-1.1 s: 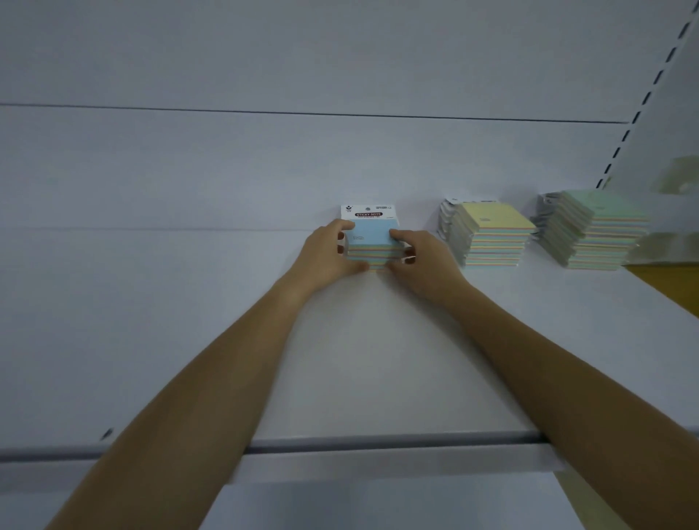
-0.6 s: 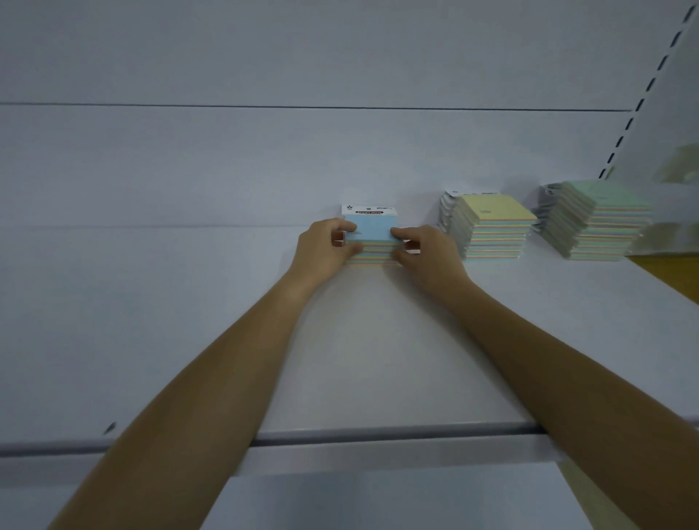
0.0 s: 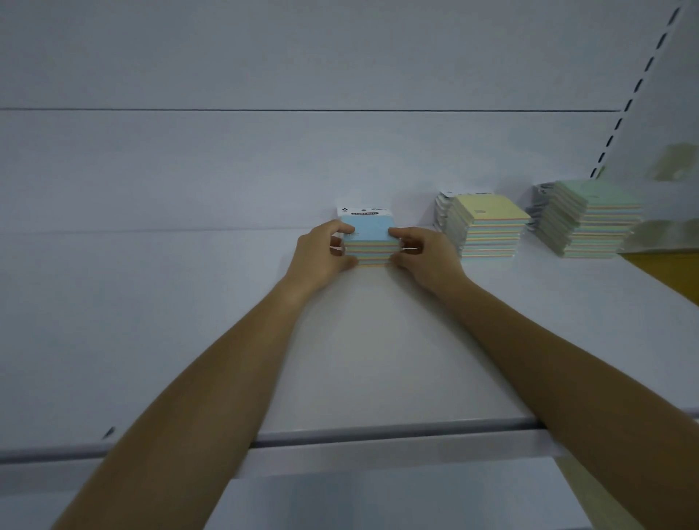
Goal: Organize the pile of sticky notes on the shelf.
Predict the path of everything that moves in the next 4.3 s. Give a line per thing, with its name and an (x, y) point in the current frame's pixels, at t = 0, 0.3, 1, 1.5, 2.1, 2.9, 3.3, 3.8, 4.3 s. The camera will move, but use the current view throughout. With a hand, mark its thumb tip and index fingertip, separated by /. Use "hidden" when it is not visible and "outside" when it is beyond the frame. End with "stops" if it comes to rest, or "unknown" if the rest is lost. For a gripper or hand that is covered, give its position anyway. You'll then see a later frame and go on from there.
yellow-topped stack of sticky notes: (486, 224) (486, 224) (486, 224) (490, 222) (485, 224) (478, 225) (473, 225) (477, 224) (462, 223)
left hand: (354, 261)/(351, 231) (358, 245)/(352, 225) (397, 190)/(396, 164) (488, 247)/(443, 210) (480, 224)/(471, 206) (476, 243)/(456, 201) (464, 255)/(455, 234) (479, 218)/(466, 205) (561, 206)/(553, 174)
right hand: (394, 257)/(393, 230) (397, 246)/(393, 227) (488, 181)/(477, 153) (511, 246)/(519, 212) (521, 228)/(515, 206) (515, 243)/(505, 228) (513, 251)/(502, 239) (522, 229)/(508, 213) (630, 186)/(632, 151)

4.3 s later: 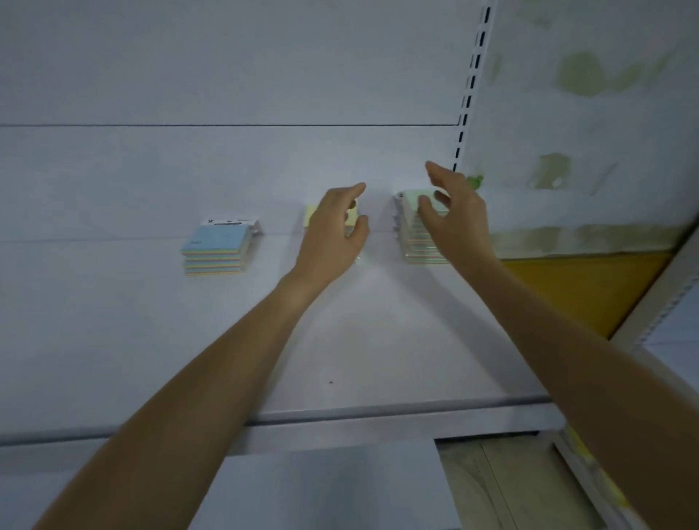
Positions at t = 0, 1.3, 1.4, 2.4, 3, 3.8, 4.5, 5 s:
green-topped stack of sticky notes: (416, 227) (430, 225) stops
left hand: (361, 215)/(358, 185) (411, 249)/(407, 247) (413, 247)/(408, 246) (410, 262)/(404, 247) (414, 221)/(404, 216) (411, 216)/(401, 206) (411, 222)/(406, 204) (406, 220)/(398, 202)
right hand: (423, 195)/(428, 163) (455, 254)/(450, 244) (456, 243)/(452, 232) (454, 255)/(444, 245) (460, 224)/(457, 219) (462, 223)/(466, 208) (463, 221)/(459, 207) (461, 232)/(463, 215)

